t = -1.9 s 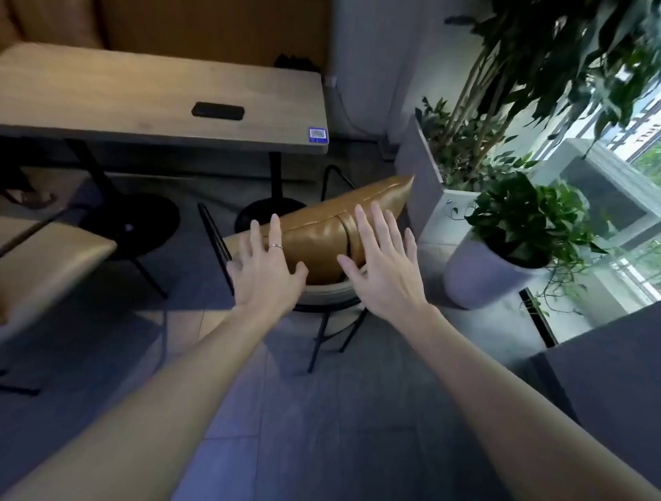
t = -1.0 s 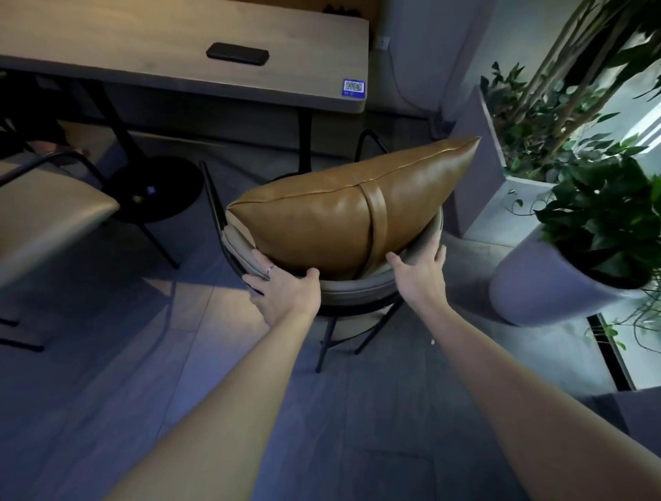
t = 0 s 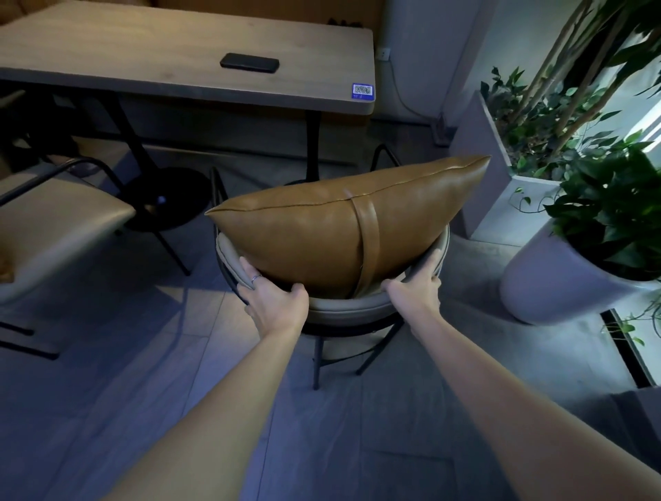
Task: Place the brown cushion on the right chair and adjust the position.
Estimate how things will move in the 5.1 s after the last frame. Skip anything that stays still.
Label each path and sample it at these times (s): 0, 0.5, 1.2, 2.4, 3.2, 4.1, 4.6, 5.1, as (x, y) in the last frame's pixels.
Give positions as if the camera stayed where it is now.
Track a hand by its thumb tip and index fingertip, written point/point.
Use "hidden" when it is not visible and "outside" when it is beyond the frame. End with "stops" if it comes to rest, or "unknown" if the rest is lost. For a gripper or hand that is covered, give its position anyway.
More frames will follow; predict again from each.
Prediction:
gray armchair with brown cushion: (339, 276) (306, 293) (297, 293) (303, 293) (279, 253) (278, 223) (282, 220) (285, 220)
left hand: (294, 287)/(247, 262) (234, 306)/(212, 277) (219, 301)/(192, 287) (213, 290)/(186, 270) (202, 241)/(152, 208) (201, 192)/(162, 170) (203, 184)/(166, 164) (202, 182)/(165, 161)
right hand: (387, 284)/(440, 250) (357, 307)/(420, 284) (344, 304)/(390, 284) (344, 315)/(380, 292) (305, 247)/(361, 236) (300, 206)/(350, 203) stops

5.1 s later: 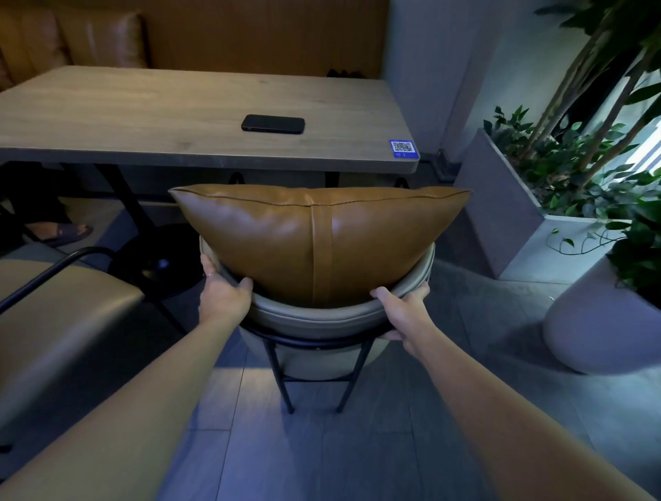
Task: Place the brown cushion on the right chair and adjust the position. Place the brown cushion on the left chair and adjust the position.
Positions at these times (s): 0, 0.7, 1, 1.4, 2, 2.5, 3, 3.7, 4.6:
gray armchair with brown cushion: (318, 289) (302, 290) (308, 284) (325, 287) (351, 287) stops
left hand: (244, 277)/(196, 253) (320, 302)/(249, 277) (317, 302)/(256, 285) (271, 312)/(252, 281) unknown
right hand: (367, 291)/(416, 277) (375, 292)/(430, 276) (374, 287)/(430, 275) (365, 296)/(383, 305) unknown

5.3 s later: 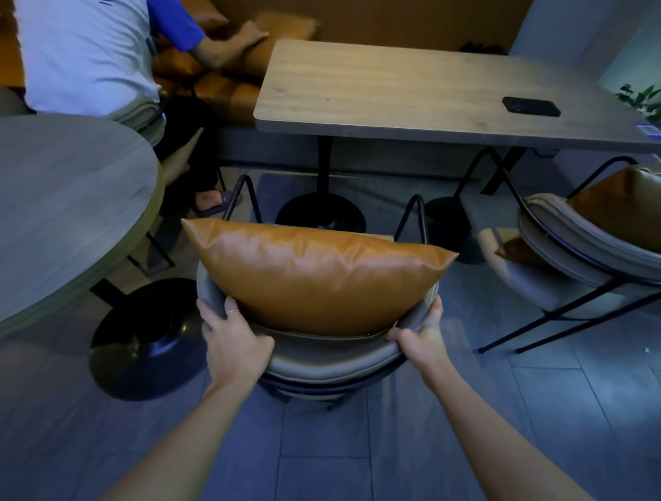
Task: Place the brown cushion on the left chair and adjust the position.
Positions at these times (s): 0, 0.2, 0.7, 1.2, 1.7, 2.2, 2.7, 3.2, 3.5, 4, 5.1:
gray armchair with tan cushion: (318, 307) (326, 306) (331, 312) (349, 295) (350, 297) (353, 286) (347, 263) (350, 243) (353, 242) (353, 241) (369, 248)
left hand: (257, 341)/(230, 301) (253, 334)/(237, 298) (254, 333)/(239, 306) (283, 299)/(240, 257) (280, 310)/(242, 262) (286, 292)/(257, 256) (279, 259)/(250, 226) (274, 232)/(245, 201) (272, 229)/(245, 199) (271, 232)/(244, 201) (286, 238)/(257, 199)
right hand: (383, 331)/(435, 295) (390, 333)/(442, 294) (393, 336)/(439, 298) (411, 302)/(444, 255) (412, 308)/(446, 261) (412, 303)/(436, 256) (396, 270)/(423, 229) (384, 242)/(408, 208) (383, 242)/(407, 206) (376, 240)/(406, 208) (402, 254)/(422, 225)

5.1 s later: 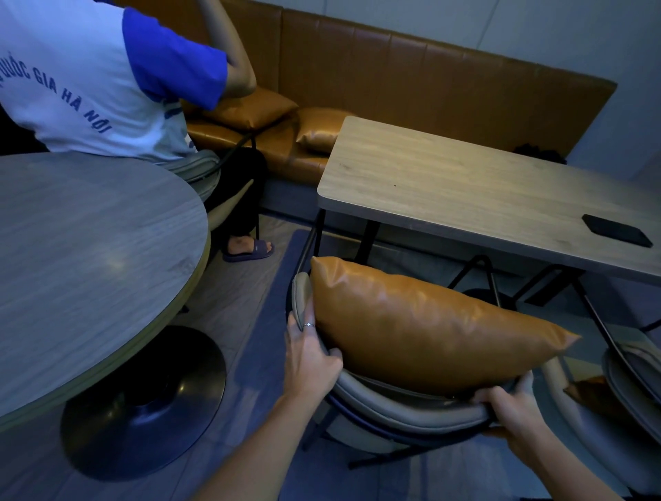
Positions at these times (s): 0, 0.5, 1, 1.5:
left hand: (335, 350)/(309, 295) (329, 350)/(303, 300) (322, 350)/(294, 299) (327, 348)/(296, 294)
right hand: (475, 399)/(501, 361) (467, 390)/(498, 350) (458, 392)/(493, 355) (459, 388)/(501, 351)

